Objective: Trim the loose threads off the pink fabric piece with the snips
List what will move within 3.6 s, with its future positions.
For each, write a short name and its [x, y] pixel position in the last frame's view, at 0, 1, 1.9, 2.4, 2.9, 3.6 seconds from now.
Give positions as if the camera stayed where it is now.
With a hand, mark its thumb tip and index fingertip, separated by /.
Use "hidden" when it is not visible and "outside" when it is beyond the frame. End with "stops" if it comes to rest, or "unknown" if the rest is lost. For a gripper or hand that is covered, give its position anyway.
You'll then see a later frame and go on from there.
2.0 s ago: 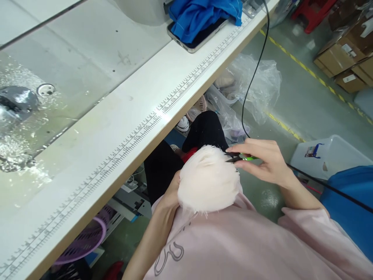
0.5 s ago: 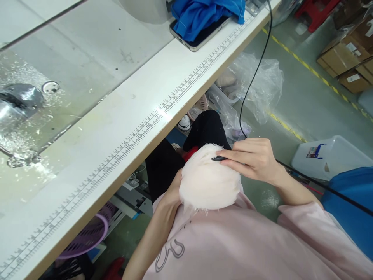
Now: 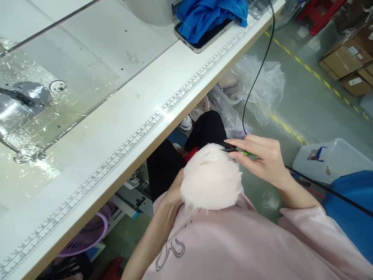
green and black thread snips: [238, 150] [231, 157] [229, 167] [232, 166] [229, 167] [231, 150]
right hand: [231, 153]/[227, 144] [221, 169]/[217, 159] [226, 171]/[221, 160] [227, 171]/[224, 158] [223, 171]/[220, 160] [227, 153]/[223, 144]

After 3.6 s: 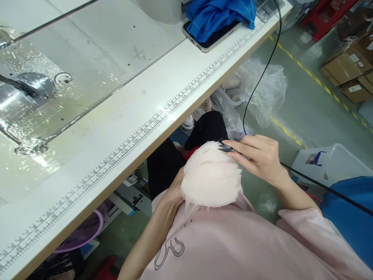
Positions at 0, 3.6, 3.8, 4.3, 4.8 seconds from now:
green and black thread snips: [234, 150] [237, 163] [235, 162] [234, 162] [232, 164]
right hand: [230, 153]/[226, 143] [232, 167]/[228, 155] [231, 166]/[227, 154] [229, 166]/[226, 154] [227, 169]/[223, 156]

